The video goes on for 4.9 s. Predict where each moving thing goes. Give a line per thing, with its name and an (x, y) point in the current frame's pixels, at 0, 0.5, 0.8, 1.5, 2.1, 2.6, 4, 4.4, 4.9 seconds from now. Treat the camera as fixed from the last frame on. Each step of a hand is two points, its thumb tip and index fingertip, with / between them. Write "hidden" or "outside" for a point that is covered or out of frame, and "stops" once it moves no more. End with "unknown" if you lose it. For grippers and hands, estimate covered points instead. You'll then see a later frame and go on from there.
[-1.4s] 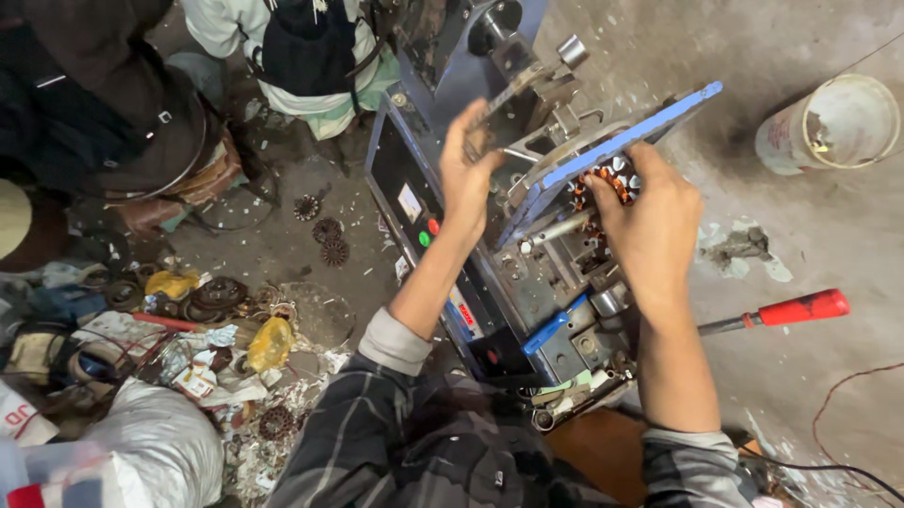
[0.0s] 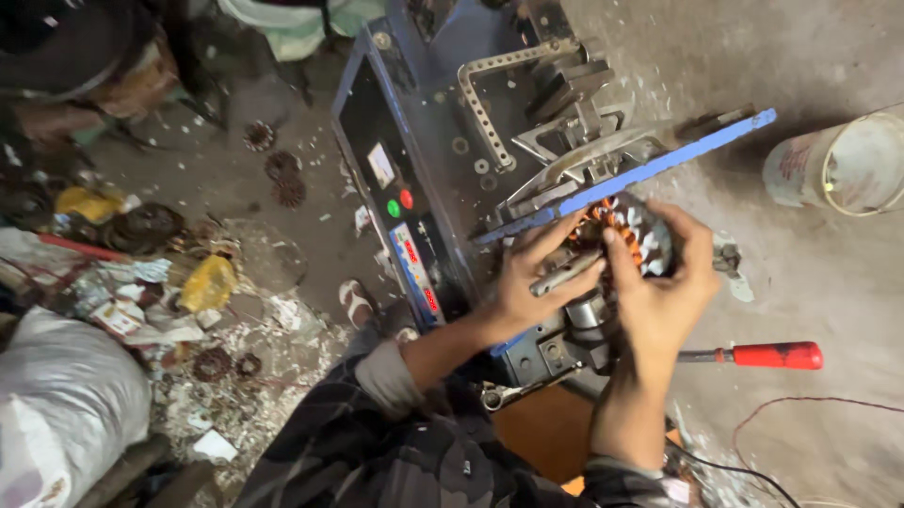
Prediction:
copper-wound stator with metal shaft: (621, 240) (622, 267) (633, 275) (633, 291) (642, 295) (634, 285) (617, 243) (633, 224) (634, 218)
left hand: (597, 266)/(582, 203) (590, 276)/(587, 236) (594, 289)/(605, 256) (591, 312)/(607, 265) (588, 309)/(606, 260) (580, 301)/(606, 258) (580, 265)/(572, 198) (584, 182)/(613, 176) (583, 177)/(609, 168)
right hand: (610, 232)/(655, 212) (601, 258)/(635, 244) (605, 265)/(668, 251) (606, 274)/(647, 251) (616, 285)/(676, 262) (609, 270)/(657, 270) (620, 231)/(635, 206) (627, 208)/(643, 171) (625, 197)/(652, 163)

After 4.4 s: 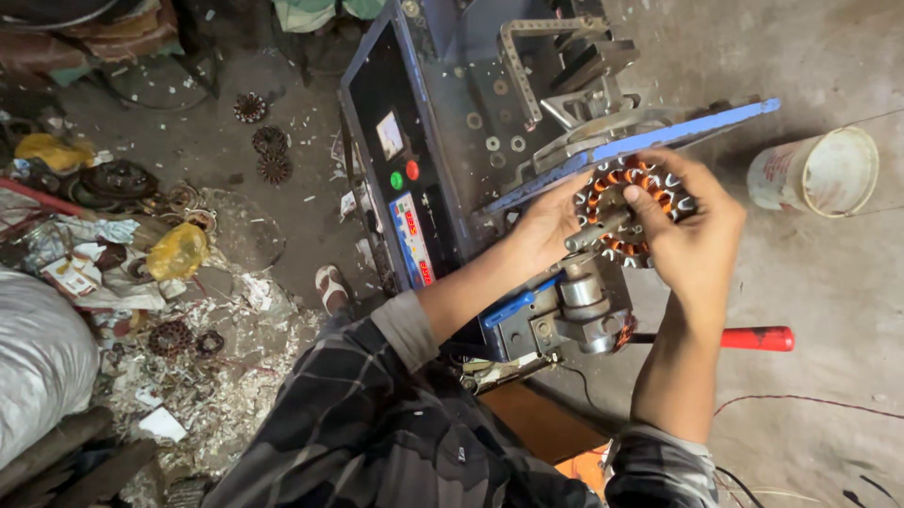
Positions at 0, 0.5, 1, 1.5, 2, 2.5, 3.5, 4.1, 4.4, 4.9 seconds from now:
left hand: (584, 172)/(610, 170) (583, 168)/(607, 163) (587, 166)/(612, 161) (594, 167)/(622, 158) (399, 188)/(390, 172) (378, 181)/(386, 176) (606, 177)/(624, 169) (601, 171)/(621, 166) (601, 190)/(618, 181) (605, 192)/(619, 181)
right hand: (628, 190)/(647, 156) (626, 181)/(655, 151) (625, 176)/(640, 146) (628, 172)/(640, 140) (623, 175)/(633, 132) (624, 173)/(633, 131) (623, 175)/(635, 121) (626, 181)/(632, 131) (626, 181)/(632, 131) (622, 175)/(630, 123)

